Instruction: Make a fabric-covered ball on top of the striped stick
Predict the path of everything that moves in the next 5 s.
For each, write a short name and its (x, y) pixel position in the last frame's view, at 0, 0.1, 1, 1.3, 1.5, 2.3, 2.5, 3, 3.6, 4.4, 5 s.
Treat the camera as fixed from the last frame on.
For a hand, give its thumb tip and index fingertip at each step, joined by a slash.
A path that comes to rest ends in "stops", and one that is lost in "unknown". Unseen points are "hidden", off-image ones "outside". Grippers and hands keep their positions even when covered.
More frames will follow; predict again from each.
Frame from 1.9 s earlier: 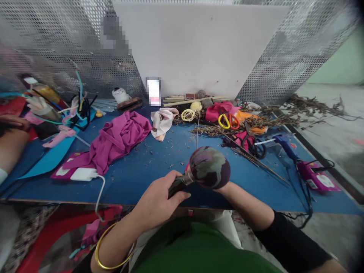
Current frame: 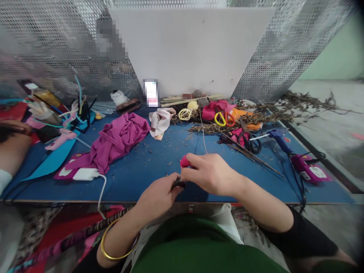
striped stick with fabric-covered ball: (177, 184) (182, 189) (182, 194) (175, 177) (168, 168) (177, 169) (177, 169) (177, 176) (183, 192) (166, 166) (173, 168)
thin pale string: (204, 143) (195, 138) (193, 146) (195, 136) (179, 173) (192, 168) (191, 167) (208, 142) (185, 175) (190, 164) (183, 167)
left hand: (179, 186)/(182, 187) (181, 194)/(183, 194) (179, 199)/(184, 194) (173, 182)/(177, 175) (168, 173)/(170, 166) (179, 173)/(181, 169) (178, 174)/(181, 171) (179, 181)/(183, 179) (179, 197)/(185, 195) (169, 169)/(172, 168) (175, 172)/(178, 168)
right hand: (187, 173)/(186, 180) (180, 169)/(184, 173) (184, 173)/(190, 180) (181, 168)/(185, 178) (184, 178)/(187, 188) (183, 185)/(188, 200) (179, 186)/(185, 199) (185, 170)/(189, 177) (180, 165)/(189, 171) (189, 181)/(190, 187) (172, 194)/(178, 203)

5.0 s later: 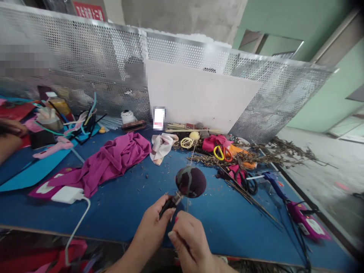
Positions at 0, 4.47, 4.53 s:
striped stick with fabric-covered ball: (173, 201) (169, 171) (170, 170)
left hand: (176, 207)/(178, 201) (172, 171)/(172, 172) (172, 172)/(173, 172)

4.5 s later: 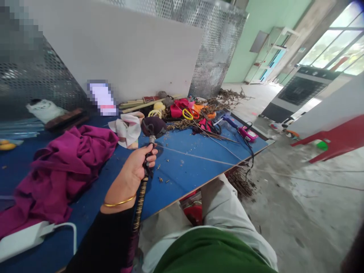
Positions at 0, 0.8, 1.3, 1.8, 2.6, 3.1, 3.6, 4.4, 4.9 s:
striped stick with fabric-covered ball: (151, 146) (155, 150) (183, 191) (187, 188) (199, 192) stops
thin pale string: hidden (213, 174) (194, 190) (197, 192) (200, 180) (201, 178) (207, 181) (212, 181) (211, 183)
left hand: (153, 146)/(155, 146) (161, 151)/(161, 153) (194, 194)/(188, 194) (198, 192)/(190, 187) (202, 195)/(202, 197) stops

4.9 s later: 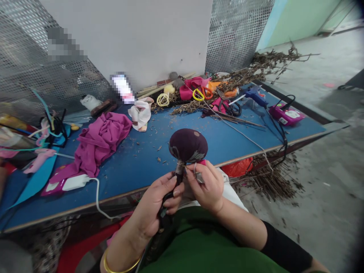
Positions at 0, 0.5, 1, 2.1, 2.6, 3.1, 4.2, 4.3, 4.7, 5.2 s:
striped stick with fabric-covered ball: (180, 174) (179, 177) (169, 169) (142, 157) (141, 159) (140, 161) (145, 164) stops
scissors with yellow and red handles: (201, 93) (201, 93) (201, 93) (197, 95) hidden hidden (183, 160) (183, 159) (183, 164) (181, 159)
thin pale string: (195, 171) (188, 165) (182, 164) (147, 175) stops
left hand: (179, 178)/(180, 182) (179, 178)/(181, 182) (168, 171)/(172, 173) (143, 157)/(147, 161) (140, 161)/(146, 162) (140, 164)/(145, 163) (144, 164)/(150, 166) stops
right hand: (190, 170)/(188, 171) (183, 168)/(183, 172) (185, 164)/(182, 165) (196, 97)/(200, 94) unknown

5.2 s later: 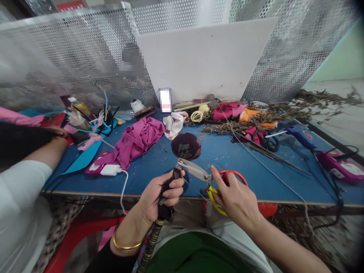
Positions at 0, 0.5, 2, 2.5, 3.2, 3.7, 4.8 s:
scissors with yellow and red handles: (208, 178) (211, 178) (211, 174) (206, 176) (209, 185) (210, 176) (207, 190)
right hand: (216, 187)/(212, 169) (225, 181)/(213, 167) (221, 174)/(216, 166) (216, 177)/(212, 167) (213, 190)/(211, 177) (217, 182)/(215, 167) (215, 186)/(209, 176)

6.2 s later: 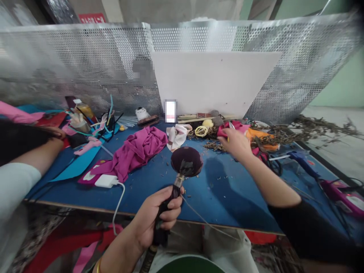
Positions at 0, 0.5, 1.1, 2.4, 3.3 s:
striped stick with fabric-covered ball: (177, 188) (187, 202) (193, 204) (199, 231) (199, 230)
scissors with yellow and red handles: (233, 130) (242, 140) stops
thin pale string: (200, 218) (211, 216) (214, 231) (215, 236) (228, 252)
left hand: (176, 189)/(183, 193) (187, 204)/(191, 208) (200, 211)/(198, 211) (207, 244)/(207, 220) (206, 234)/(200, 225)
right hand: (221, 142)/(222, 142) (229, 226)/(223, 246) (241, 239)/(237, 265) (221, 226)/(217, 234) (247, 272)/outside

